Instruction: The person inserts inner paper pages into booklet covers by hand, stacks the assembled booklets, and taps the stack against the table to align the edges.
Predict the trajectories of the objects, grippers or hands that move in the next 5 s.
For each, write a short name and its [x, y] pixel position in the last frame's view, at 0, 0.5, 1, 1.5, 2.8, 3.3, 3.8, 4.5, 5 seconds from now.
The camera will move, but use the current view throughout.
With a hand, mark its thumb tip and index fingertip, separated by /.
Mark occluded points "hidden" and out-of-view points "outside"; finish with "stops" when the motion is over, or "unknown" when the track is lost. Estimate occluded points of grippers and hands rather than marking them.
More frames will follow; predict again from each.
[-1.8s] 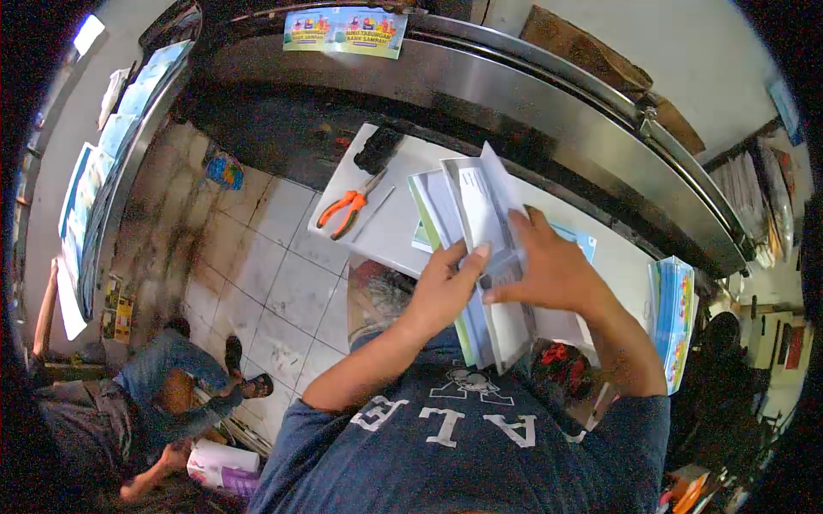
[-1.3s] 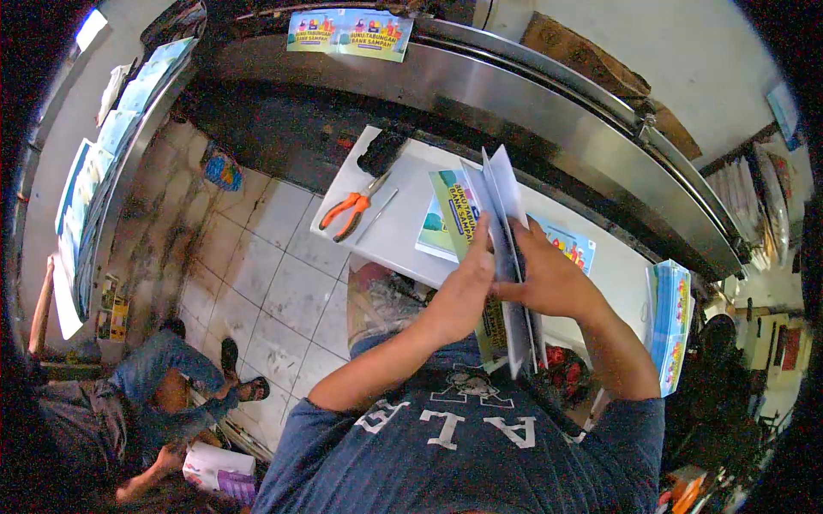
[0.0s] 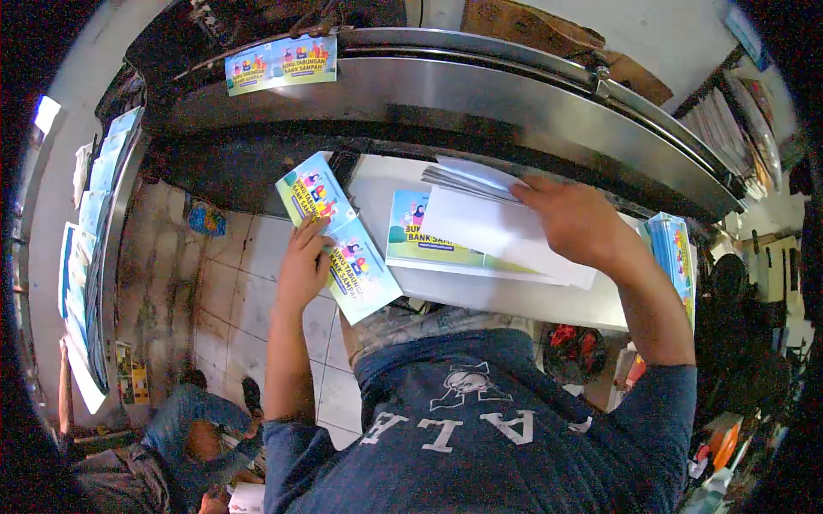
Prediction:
colorful booklet: [508, 212] [480, 229] [486, 247] [482, 241] [553, 11] [479, 65] [490, 66] stops
colorful booklet: hidden hidden hidden hidden [482, 233] [482, 233] [480, 230] [469, 233] [472, 66]
left hand: [323, 254]/[332, 243] [370, 258]/[358, 233] [420, 278]/[409, 251] [463, 278]/[460, 262] [438, 270]/[439, 245] [409, 41]/[382, 42] [400, 58]/[378, 50] [279, 277]/[270, 269] [284, 224]/[280, 220]
right hand: [552, 218]/[518, 189] [488, 285]/[474, 237] [491, 290]/[479, 255] [493, 275]/[482, 238] [593, 15]/outside [514, 167]/[511, 136] [513, 255]/[514, 214] [490, 273]/[494, 229] [499, 249]/[496, 217]

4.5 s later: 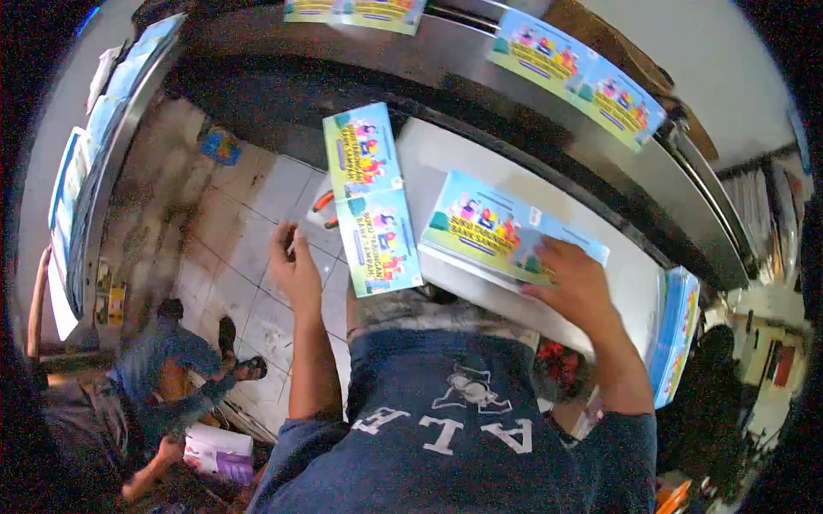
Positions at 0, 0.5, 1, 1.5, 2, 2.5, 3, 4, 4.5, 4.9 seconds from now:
colorful booklet: [514, 238] [566, 73] [566, 73] [566, 73] [566, 73] [566, 73] hidden hidden hidden hidden
colorful booklet: hidden [485, 191] [466, 202] [455, 202] outside [519, 51] stops
colorful booklet: hidden hidden hidden hidden [500, 230] [486, 223] [501, 231] [537, 53] [342, 3] [342, 3]
colorful booklet: hidden hidden hidden hidden hidden hidden hidden [516, 238] [507, 232] [482, 222]
left hand: [299, 232]/[290, 220] [317, 174]/[313, 169] [296, 170]/[323, 167] [305, 173]/[320, 171] [306, 170]/[320, 172] [309, 172]/[321, 173] [315, 171]/[321, 169] [307, 170]/[319, 178] stops
right hand: [529, 286]/[543, 243] [549, 267]/[549, 231] [549, 280]/[549, 238] [565, 269]/[557, 239] [692, 37]/[697, 27] [542, 249]/[544, 202] [508, 292]/[521, 241] [582, 93]/[576, 73] [512, 300]/[520, 244] [516, 283]/[526, 236]

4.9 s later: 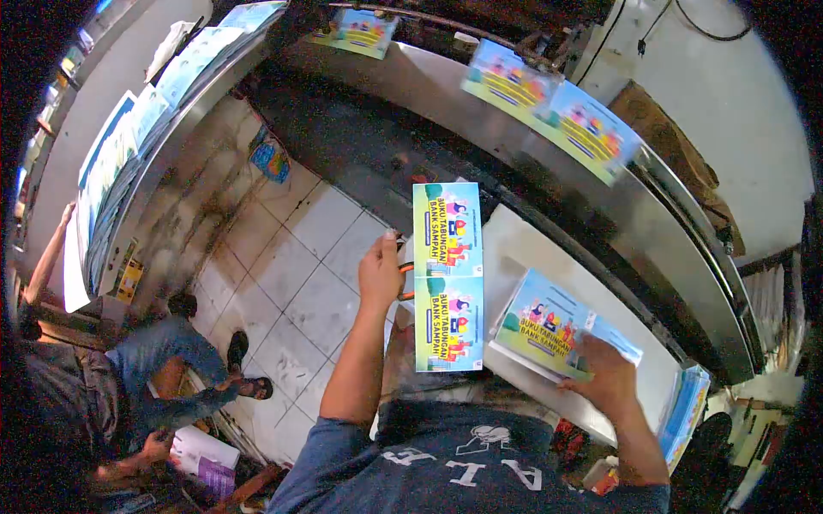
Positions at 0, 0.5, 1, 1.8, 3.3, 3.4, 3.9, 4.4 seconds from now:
colorful booklet: [566, 334] [713, 134] [410, 29] [410, 29] [410, 29] [410, 29] hidden hidden
colorful booklet: hidden [571, 334] [571, 334] [566, 319] [457, 64] stops
colorful booklet: hidden hidden hidden hidden [573, 330] [575, 327] [719, 136] [466, 67]
right hand: [567, 379]/[584, 339] [745, 189]/[747, 166] [622, 287]/[625, 265] [605, 364]/[603, 334] [570, 384]/[587, 341] [576, 381]/[589, 341] [746, 192]/[750, 165] [609, 301]/[613, 274]

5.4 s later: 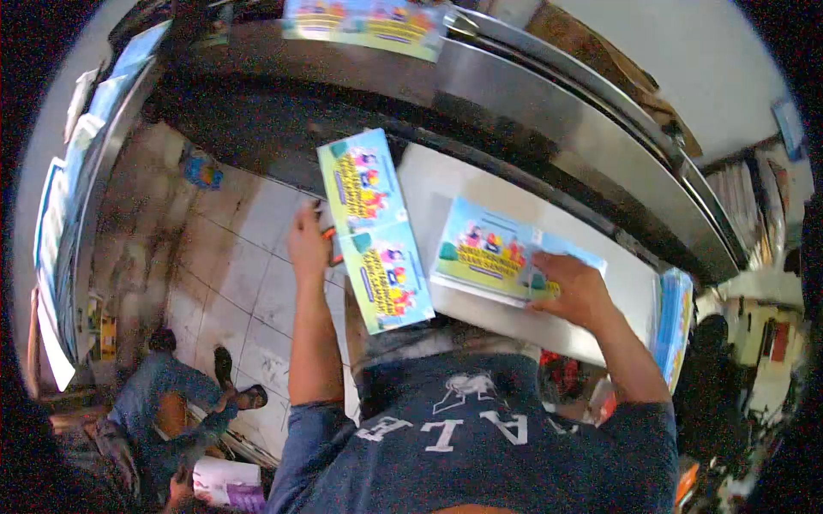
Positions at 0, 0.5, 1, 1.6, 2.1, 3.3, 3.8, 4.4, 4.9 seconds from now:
colorful booklet: [517, 257] [600, 87] [550, 77] [550, 77] [550, 77] [550, 77] hidden hidden hidden
colorful booklet: hidden [517, 255] [517, 255] [519, 255] outside [336, 19] stops
colorful booklet: hidden hidden hidden hidden [517, 258] [523, 252] outside [563, 83] [563, 83]
left hand: [321, 211]/[317, 209] [305, 204]/[316, 212] stops
right hand: [534, 305]/[538, 259] [671, 111]/[666, 86] [550, 229]/[552, 194] [554, 293]/[554, 264] [654, 46]/[646, 17] [555, 296]/[550, 267] [658, 34]/[655, 4] [547, 231]/[548, 192] [532, 305]/[540, 263]

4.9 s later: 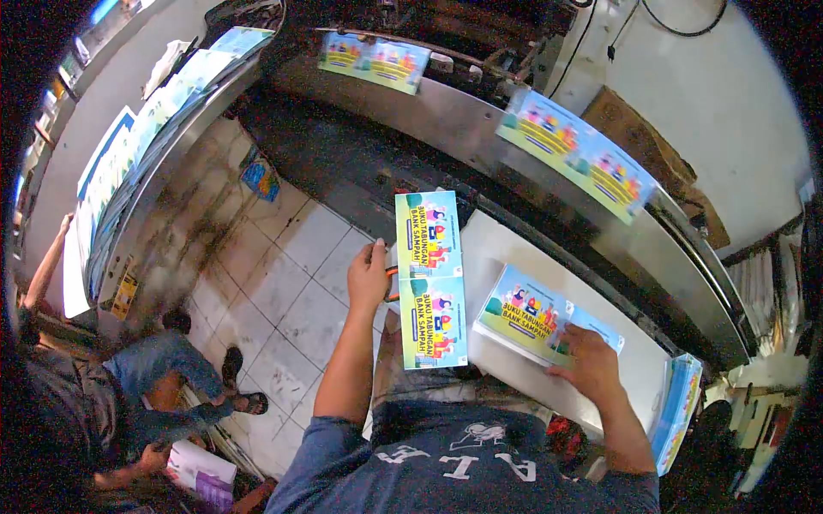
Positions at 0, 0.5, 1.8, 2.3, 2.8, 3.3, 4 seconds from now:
colorful booklet: [550, 321] [584, 283] [425, 77] [425, 77] [425, 77] [425, 77] hidden
colorful booklet: hidden [542, 331] [549, 322] [592, 234] [595, 163] [351, 50] [351, 50]
colorful booklet: hidden hidden hidden [551, 323] [551, 323] [550, 327] [620, 230]
right hand: [555, 367]/[568, 332] [649, 273]/[648, 261] [550, 381]/[562, 349] [671, 245]/[669, 228] [613, 216]/[607, 198] [546, 384]/[562, 350] [683, 239]/[683, 226]

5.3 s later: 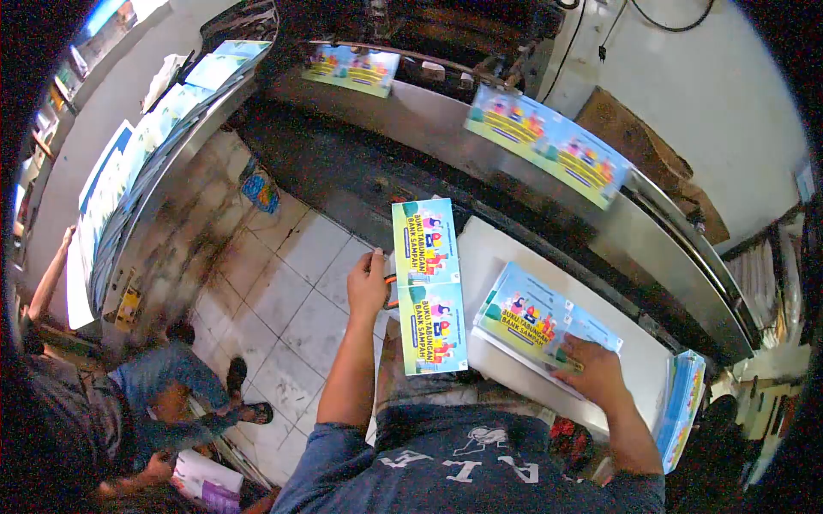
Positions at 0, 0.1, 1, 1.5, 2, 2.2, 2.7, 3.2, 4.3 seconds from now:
colorful booklet: [550, 321] [550, 321] [605, 148] [436, 92] stops
colorful booklet: hidden hidden [553, 322] [553, 322] [552, 326] [553, 328] [549, 324] [550, 326] [700, 134]
right hand: [563, 372]/[568, 345] [580, 362]/[577, 342] [647, 175]/[637, 147] [613, 237]/[608, 215] [552, 384]/[568, 346] [550, 383]/[569, 345] [555, 390]/[573, 339] [550, 384]/[571, 342] [710, 195]/[712, 172]

